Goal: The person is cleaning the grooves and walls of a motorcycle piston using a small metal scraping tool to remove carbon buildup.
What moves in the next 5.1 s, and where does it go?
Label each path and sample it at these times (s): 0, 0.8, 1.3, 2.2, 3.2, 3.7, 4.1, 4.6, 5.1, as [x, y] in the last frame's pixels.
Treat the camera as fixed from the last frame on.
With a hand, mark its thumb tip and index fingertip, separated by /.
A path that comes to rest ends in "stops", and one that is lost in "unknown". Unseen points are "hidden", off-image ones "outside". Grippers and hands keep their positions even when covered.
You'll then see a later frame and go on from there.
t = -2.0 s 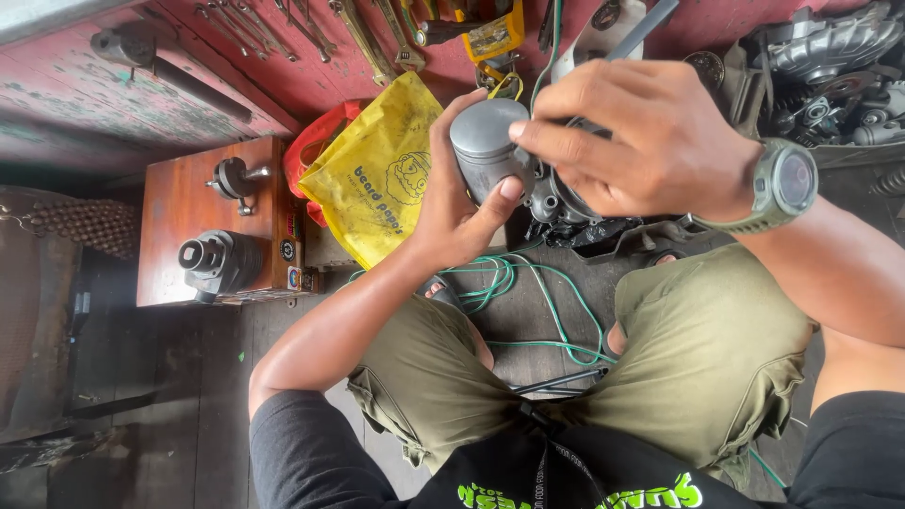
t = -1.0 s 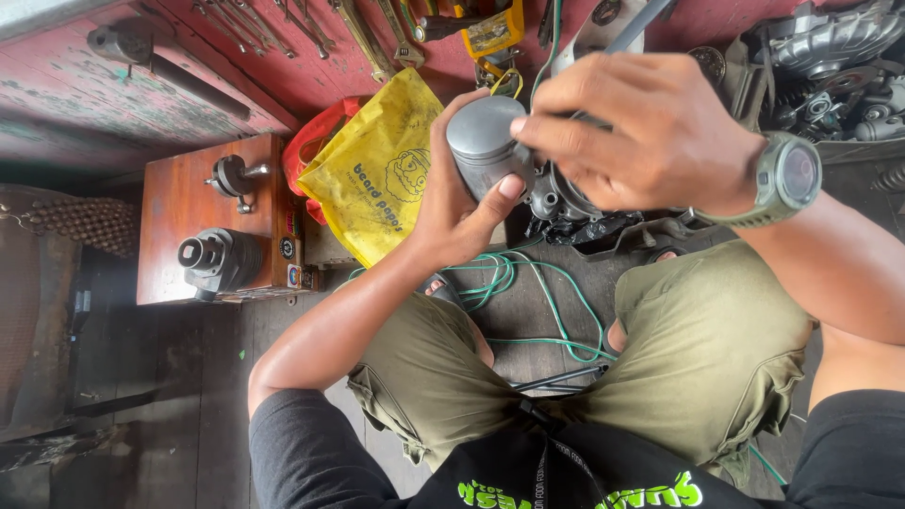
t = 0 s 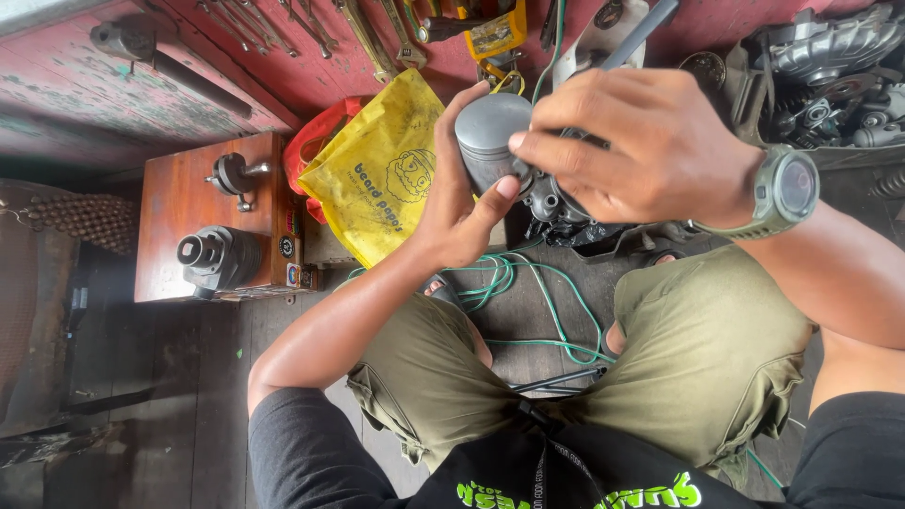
right hand: [552, 142]/[520, 138] [559, 140]/[526, 133] [557, 139]/[524, 132] [563, 125]/[527, 117] [552, 137]/[518, 127] [551, 148]/[515, 140] [555, 151]/[517, 139] [557, 141]/[524, 133] [561, 119]/[526, 112]

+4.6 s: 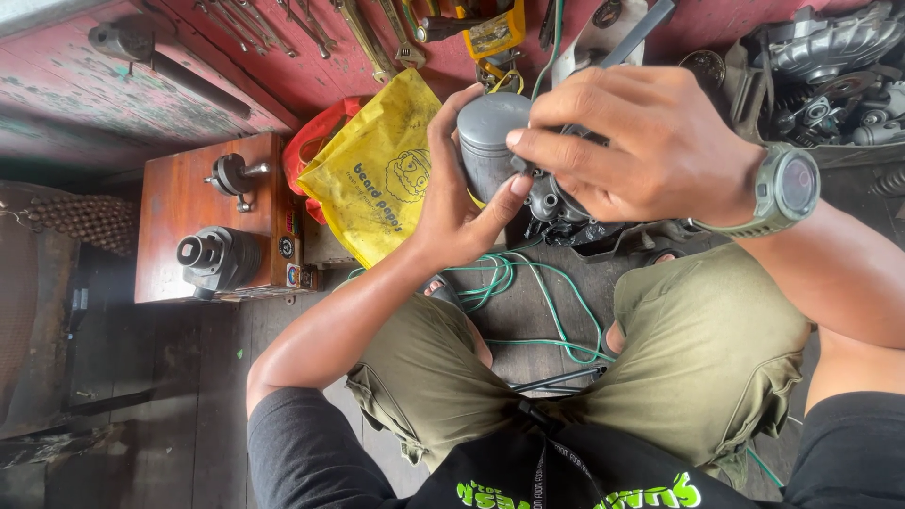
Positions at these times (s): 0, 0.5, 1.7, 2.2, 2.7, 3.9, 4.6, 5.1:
right hand: [554, 143]/[521, 135] [558, 120]/[523, 114] [558, 131]/[522, 120] [556, 124]/[519, 115] [548, 149]/[514, 139] [552, 137]/[515, 130] [553, 141]/[513, 131] [556, 127]/[517, 124]

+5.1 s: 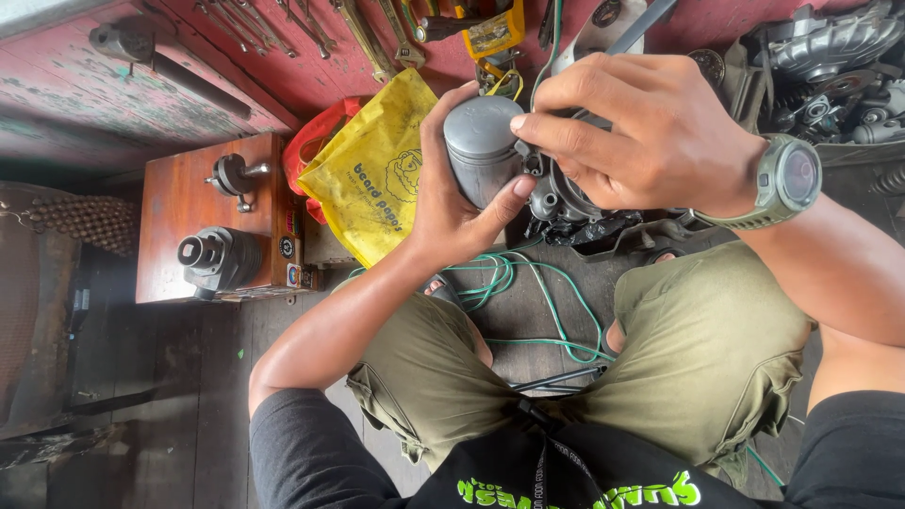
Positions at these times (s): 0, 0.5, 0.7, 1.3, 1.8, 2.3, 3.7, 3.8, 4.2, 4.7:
flat metal scraping blade: [629, 38] [628, 37] [620, 54] [626, 39] [628, 44] [620, 51] [623, 34] [623, 41] [624, 41] [614, 49]
right hand: [558, 124]/[519, 121] [554, 125]/[520, 116] [546, 153]/[513, 144] [557, 129]/[518, 122] [555, 135]/[519, 129] [545, 148]/[517, 141] [550, 116]/[523, 111] [550, 128]/[517, 125] [550, 129]/[517, 126] [546, 144]/[512, 138]

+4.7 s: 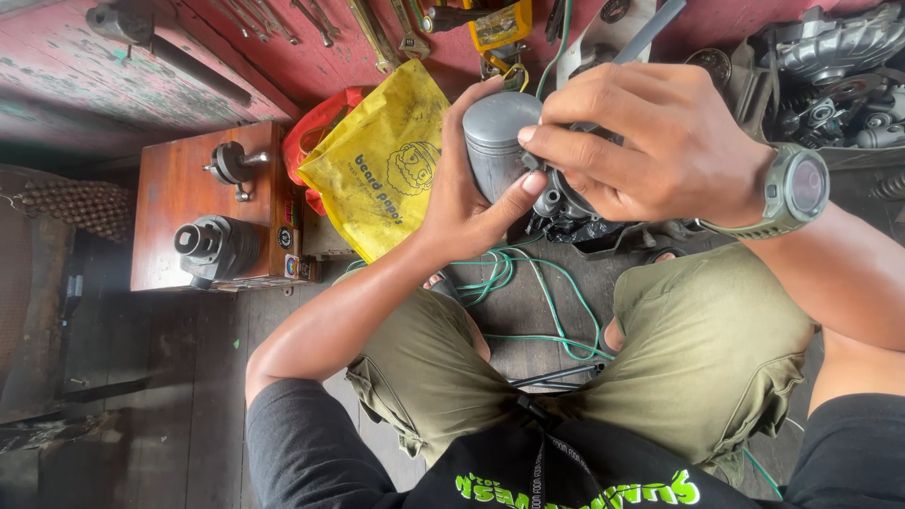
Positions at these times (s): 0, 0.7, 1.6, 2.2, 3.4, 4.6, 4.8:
right hand: [562, 140]/[529, 132] [564, 137]/[531, 131] [560, 149]/[527, 141] [565, 118]/[535, 109] [564, 130]/[529, 125] stops

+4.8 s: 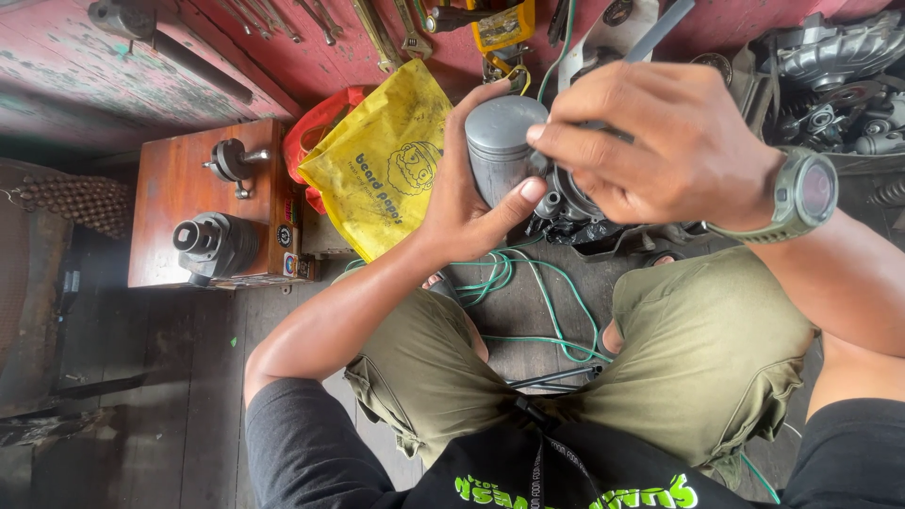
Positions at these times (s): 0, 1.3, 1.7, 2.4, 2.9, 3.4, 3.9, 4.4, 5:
grey metal piston: [505, 146] [505, 147] [506, 146] [503, 145] [505, 140] [517, 99] [516, 100] [530, 120] [529, 123]
flat metal scraping blade: [646, 44] [644, 48] [647, 46] [657, 31] [654, 30] [570, 92] [560, 69] [556, 84] [564, 99]
left hand: [537, 182]/[496, 84] [537, 185]/[499, 85] [539, 184]/[499, 84] [533, 184]/[494, 83] [538, 178]/[499, 75] [548, 137]/[514, 33] [485, 88]/[514, 41] [502, 116]/[522, 69] [508, 131]/[520, 74]
right hand: [570, 134]/[539, 128] [571, 142]/[535, 135] [572, 139]/[537, 135] [580, 113]/[548, 108] [575, 127]/[539, 123] [574, 83]/[568, 63] [558, 75]/[558, 51] [558, 80]/[551, 65] [571, 97]/[561, 83]

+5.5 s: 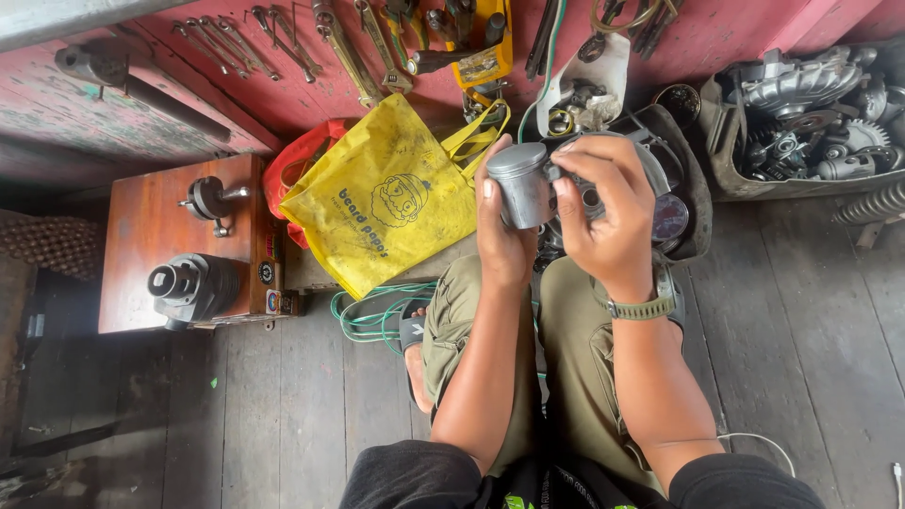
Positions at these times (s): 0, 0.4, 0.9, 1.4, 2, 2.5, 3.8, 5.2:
left hand: [484, 186]/[499, 137] [485, 185]/[503, 135] [501, 186]/[515, 137] [523, 191]/[509, 132] [499, 188]/[499, 125] [497, 191]/[513, 128] [499, 195]/[515, 128] [497, 200]/[516, 130]
right hand: [564, 170]/[552, 159] [564, 170]/[555, 157] [548, 183]/[541, 168] [566, 164]/[554, 150] [567, 176]/[557, 158] [570, 167]/[557, 154] [565, 181]/[550, 169] [578, 165]/[562, 149]

